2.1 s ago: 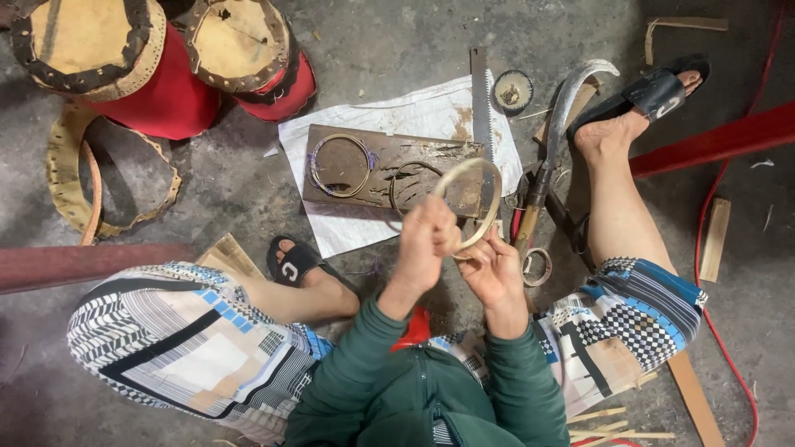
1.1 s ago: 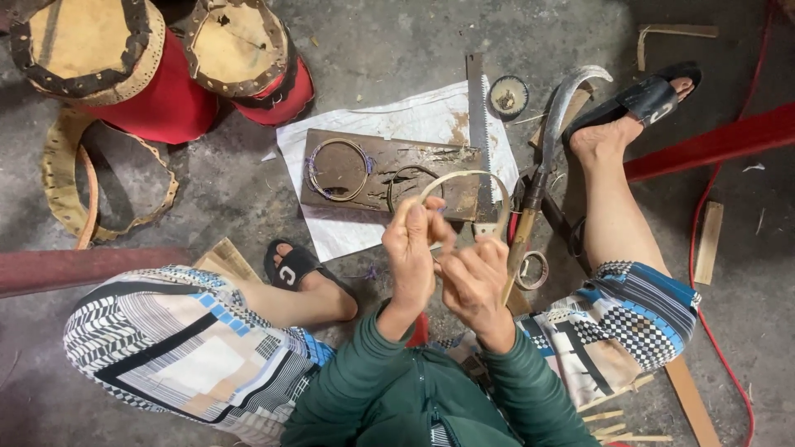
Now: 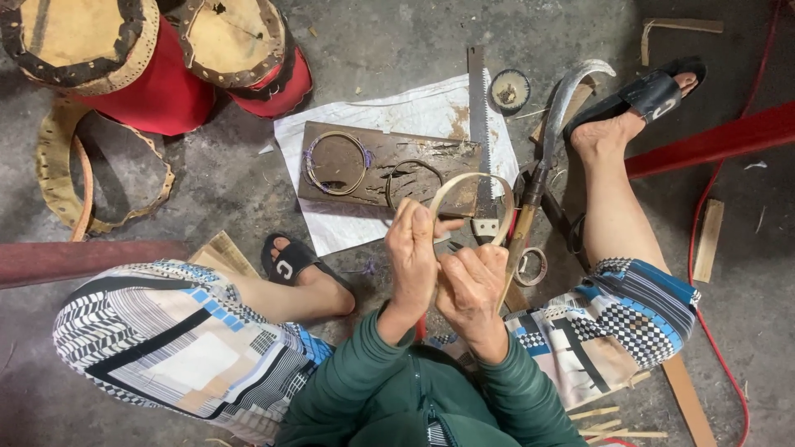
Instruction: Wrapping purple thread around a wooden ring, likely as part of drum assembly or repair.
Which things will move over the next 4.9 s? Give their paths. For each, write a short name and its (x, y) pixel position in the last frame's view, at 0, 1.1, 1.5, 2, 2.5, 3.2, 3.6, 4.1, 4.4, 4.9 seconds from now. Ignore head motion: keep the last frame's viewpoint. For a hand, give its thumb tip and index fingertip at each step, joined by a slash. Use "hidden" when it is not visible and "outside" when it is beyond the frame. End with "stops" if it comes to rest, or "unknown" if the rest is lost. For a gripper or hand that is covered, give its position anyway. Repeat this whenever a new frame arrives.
pale coiled bamboo strip: (472, 215) (399, 166) (426, 161) (456, 175) (464, 195) (457, 206) (446, 204) (438, 217) (430, 190) (420, 192)
left hand: (414, 208)/(437, 228) (365, 181)/(389, 198) (378, 185)/(404, 202) (407, 196)/(427, 216) (420, 206)/(433, 231) (411, 203)/(422, 226) (406, 200)/(416, 223) (407, 211)/(415, 229) (389, 197)/(396, 203) (401, 204)/(388, 189)
right hand: (443, 259)/(439, 267) (476, 249)/(467, 245) (471, 218)/(456, 220) (488, 194)/(472, 211) (502, 186)/(479, 181) (511, 214)/(494, 229) (484, 203)/(483, 204) (454, 217)/(461, 223) (455, 188)/(461, 193) (445, 189)/(451, 189)

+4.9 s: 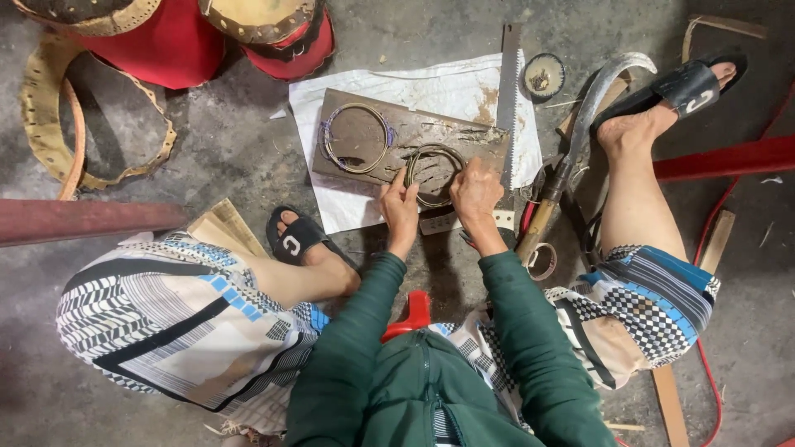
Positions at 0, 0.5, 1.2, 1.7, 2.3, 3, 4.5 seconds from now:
left hand: (416, 186)/(403, 169) (416, 189)/(406, 170) (414, 182)/(405, 167) (439, 159)/(441, 127) (428, 157)/(437, 137) (439, 151)/(436, 141) (437, 142)/(432, 143)
right hand: (464, 175)/(470, 176) (460, 172)/(467, 175) (461, 156)/(466, 159) (456, 158)/(462, 159) (459, 167)/(461, 167) stops

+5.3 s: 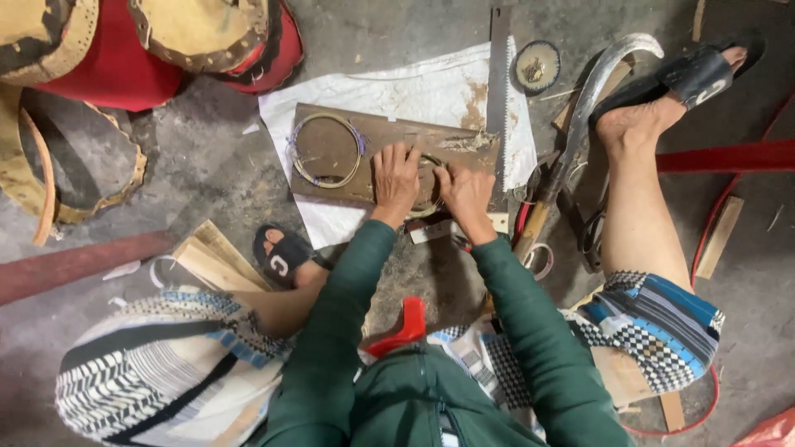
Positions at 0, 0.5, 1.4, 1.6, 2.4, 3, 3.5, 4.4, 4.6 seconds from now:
pale coiled bamboo strip: (420, 184) (429, 175) (463, 205) (452, 217) (471, 189) (464, 207) (439, 197) (376, 146) (374, 146)
bamboo ring with purple thread: (419, 184) (431, 180) (469, 221) (458, 234) (477, 207) (471, 224) (443, 209) (369, 149) (368, 150)
bamboo ring with two purple ties: (327, 150) (327, 150) (327, 150) (327, 150) (327, 150) (327, 150) (327, 150) (363, 144) (365, 146)
left hand: (413, 159)/(417, 153) (413, 144)/(415, 137) (426, 192)/(449, 208) (421, 198)/(440, 214) (413, 192)/(440, 211) (404, 193)/(423, 218) (392, 180)/(408, 202) (335, 148)/(333, 140) (340, 149)/(335, 140)
right hand: (437, 164)/(450, 177) (491, 156)/(466, 158) (499, 187)/(487, 204) (489, 199)/(478, 218) (534, 195)/(516, 212) (538, 186)/(487, 175) (485, 183)/(472, 185) (408, 140)/(406, 126) (403, 141)/(400, 125)

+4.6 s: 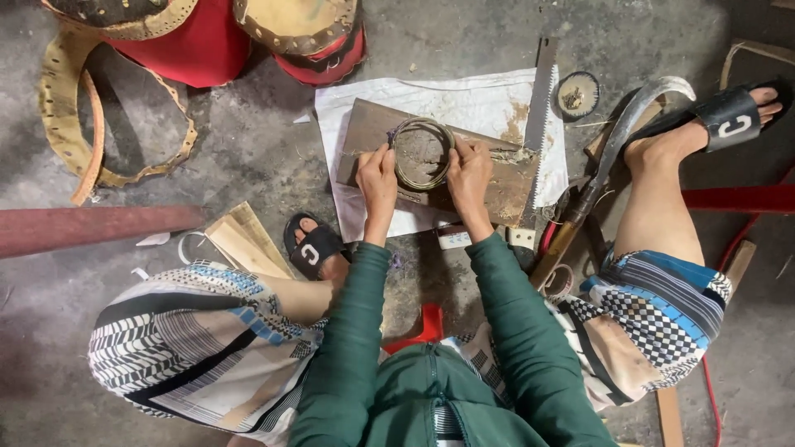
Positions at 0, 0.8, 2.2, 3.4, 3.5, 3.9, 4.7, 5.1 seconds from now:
pale coiled bamboo strip: (424, 154) (422, 152) (539, 229) (515, 222) (512, 220) (524, 221) (527, 230) (499, 210)
bamboo ring with purple thread: (424, 154) (422, 152) (539, 229) (517, 222) (513, 220) (524, 221) (527, 230) (501, 210)
bamboo ring with two purple ties: (420, 150) (420, 150) (438, 161) stops
left hand: (391, 152)/(386, 144) (398, 156)/(388, 142) (516, 214)/(520, 205) (476, 192)/(490, 187) (475, 192)/(488, 189) (484, 189)/(497, 202) (483, 197)/(501, 224) (445, 184)/(453, 217)
right hand: (453, 152)/(453, 137) (449, 147)/(451, 133) (555, 212)/(583, 175) (601, 214)/(537, 201) (582, 214)/(534, 213) (583, 216)/(571, 237) (586, 215)/(578, 235) (579, 216)/(526, 191)

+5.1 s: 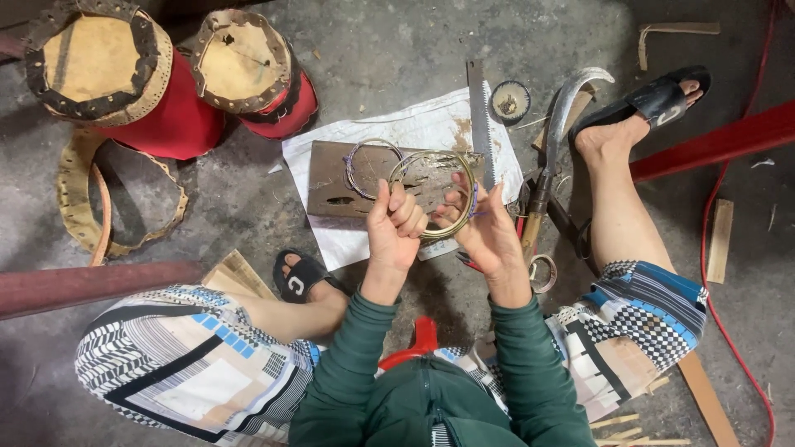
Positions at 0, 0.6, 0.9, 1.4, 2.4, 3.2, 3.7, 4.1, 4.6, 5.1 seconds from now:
pale coiled bamboo strip: (432, 195) (423, 190) (425, 194) (425, 191) (454, 211) (446, 209) (445, 220) (439, 212) (445, 210) (428, 199)
bamboo ring with purple thread: (434, 195) (424, 190) (426, 194) (427, 191) (454, 211) (446, 209) (445, 220) (439, 212) (445, 210) (428, 199)
left hand: (379, 181)/(392, 208) (369, 180)/(381, 206) (370, 177)/(379, 205) (366, 177)/(381, 204) (416, 192)/(432, 215) (412, 189)/(419, 210) (413, 190)/(421, 213) (398, 191)/(408, 210) (392, 198)/(417, 214) (383, 190)/(395, 212)
right hand: (501, 185)/(455, 176) (476, 206)/(450, 201) (463, 219)/(452, 217) (476, 211)/(451, 206) (478, 189)/(472, 176) (484, 189)/(474, 171) (480, 191)/(462, 201) (490, 188)/(466, 204) (490, 189)/(475, 209) (502, 188)/(472, 184)

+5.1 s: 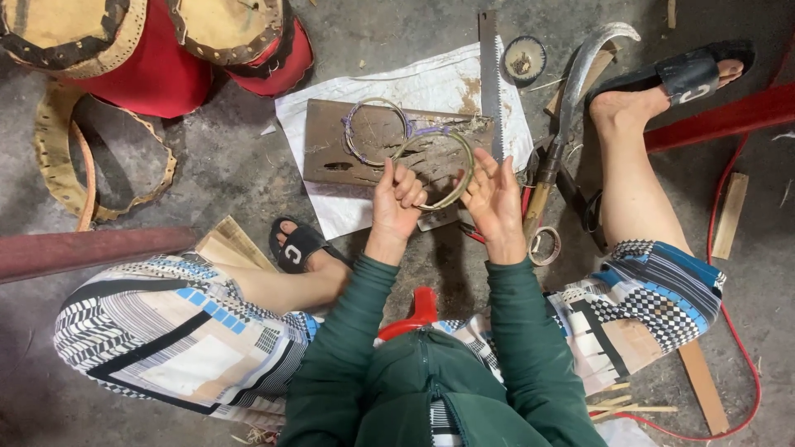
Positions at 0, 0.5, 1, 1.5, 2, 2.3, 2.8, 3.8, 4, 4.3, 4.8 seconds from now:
pale coiled bamboo strip: (432, 169) (461, 182) (466, 180) (452, 201) (437, 184) (447, 178) (403, 171) (455, 206) (441, 218) (433, 223) (370, 164)
bamboo ring with purple thread: (432, 169) (461, 182) (466, 180) (452, 201) (437, 184) (447, 178) (403, 171) (454, 206) (440, 218) (432, 223) (368, 163)
left hand: (384, 158)/(396, 182) (404, 167)/(433, 182) (426, 172)/(441, 190) (421, 172)/(437, 198) (399, 161)/(406, 179) (425, 163)/(432, 185) (376, 164)/(394, 171) (431, 192)/(450, 209) (420, 204)/(436, 221) (411, 205)/(421, 224) (326, 159)/(355, 162)
right hand: (512, 158)/(479, 153) (504, 162)/(496, 187) (502, 168)/(496, 190) (490, 166)/(491, 197) (518, 158)/(493, 158) (500, 156)/(480, 146) (477, 167)/(480, 158) (464, 185)/(461, 184) (449, 196)/(443, 195) (439, 202)/(435, 196) (620, 220)/(616, 217)

